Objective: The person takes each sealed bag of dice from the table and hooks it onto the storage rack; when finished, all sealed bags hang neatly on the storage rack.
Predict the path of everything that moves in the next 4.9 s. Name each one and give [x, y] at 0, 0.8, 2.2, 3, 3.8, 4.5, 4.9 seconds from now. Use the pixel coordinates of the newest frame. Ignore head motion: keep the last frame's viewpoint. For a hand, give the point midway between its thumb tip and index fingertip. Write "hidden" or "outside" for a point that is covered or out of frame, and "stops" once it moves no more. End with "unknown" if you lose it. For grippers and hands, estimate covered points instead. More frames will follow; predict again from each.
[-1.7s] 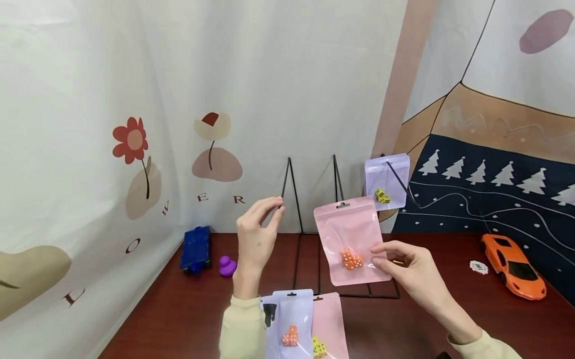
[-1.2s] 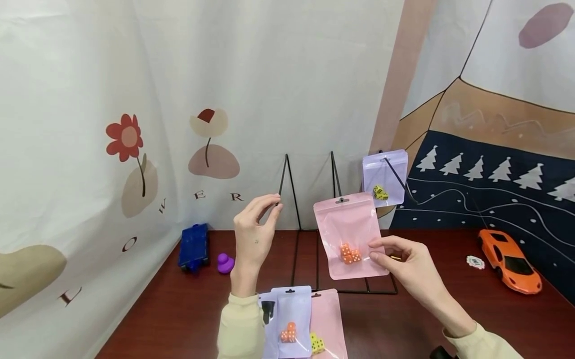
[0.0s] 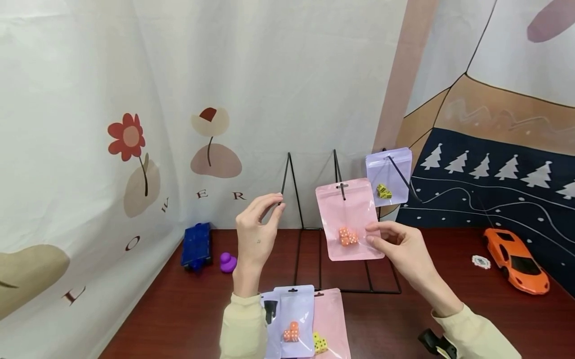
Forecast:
pink bag of orange dice: [349, 219] [349, 211] [343, 195] [339, 190] [339, 185] [337, 181] [337, 178]
right hand: [359, 234] [358, 225] [349, 208] [345, 202] [344, 197] [347, 194] [349, 194]

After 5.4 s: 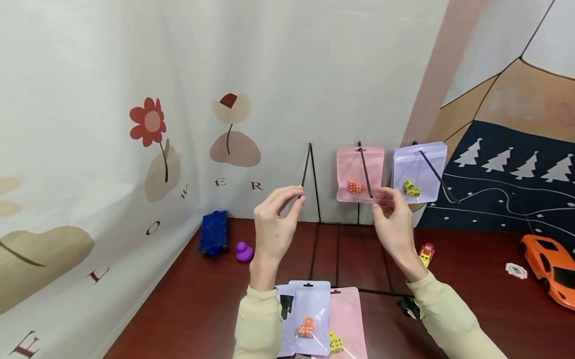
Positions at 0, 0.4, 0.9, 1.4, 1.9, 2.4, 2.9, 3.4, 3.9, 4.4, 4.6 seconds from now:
pink bag of yellow dice: [342, 326] [342, 326] [342, 326] [342, 326] [342, 326] [344, 324] [356, 311] [358, 291] [363, 267] [368, 258] [371, 253]
right hand: [371, 200] [366, 235] [365, 277] [358, 308] [355, 335] [354, 343] [363, 316] [368, 298] [378, 281] [386, 273] [389, 270]

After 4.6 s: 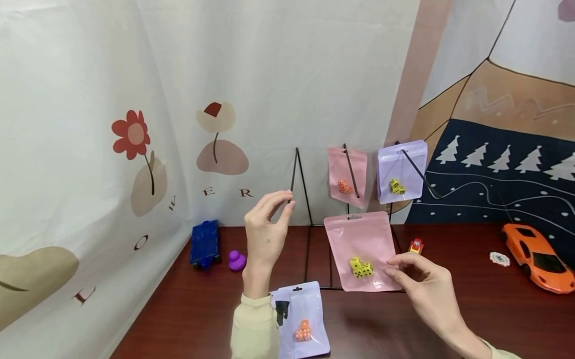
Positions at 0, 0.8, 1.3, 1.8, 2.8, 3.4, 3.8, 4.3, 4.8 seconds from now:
pink bag of yellow dice: [362, 251] [366, 238] [362, 233] [361, 228] [357, 216] [360, 208] [357, 203] [356, 198] [354, 193]
right hand: [380, 268] [383, 255] [378, 250] [375, 244] [369, 230] [371, 222] [367, 216] [365, 210] [362, 205]

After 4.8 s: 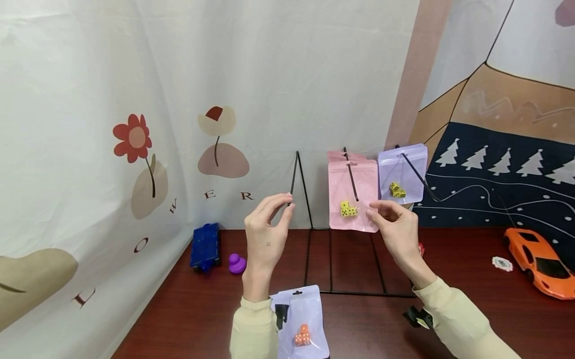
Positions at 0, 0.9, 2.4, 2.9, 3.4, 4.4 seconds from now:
pink bag of yellow dice: [353, 195] [350, 188] [349, 181] stops
left hand: [286, 202] [286, 202] [286, 204] [285, 203] [284, 202] [249, 266]
right hand: [361, 208] [356, 199] [369, 190] [409, 187] [425, 200] [428, 204]

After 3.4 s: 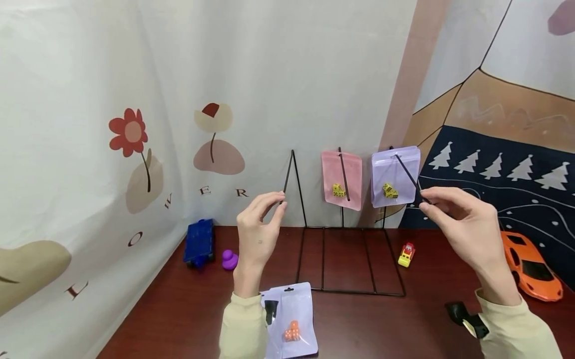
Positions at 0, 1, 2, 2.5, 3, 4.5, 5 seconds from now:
purple bag of yellow dice: [268, 322] [268, 322] [268, 322] [268, 338] [277, 330] [292, 259] [291, 252]
left hand: [278, 200] [241, 263] [225, 342] [231, 342] [234, 330] [245, 269] [247, 261]

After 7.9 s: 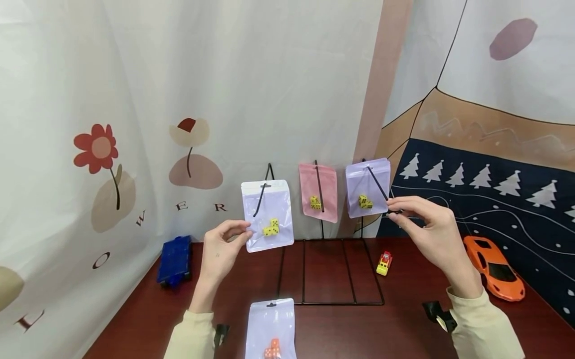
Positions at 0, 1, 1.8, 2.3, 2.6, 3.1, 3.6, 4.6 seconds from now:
purple bag of yellow dice: [268, 215] [271, 204] [271, 197] [271, 195] stops
left hand: [242, 231] [248, 219] [249, 211] [248, 208] [245, 208] [220, 207] [235, 228] [251, 291]

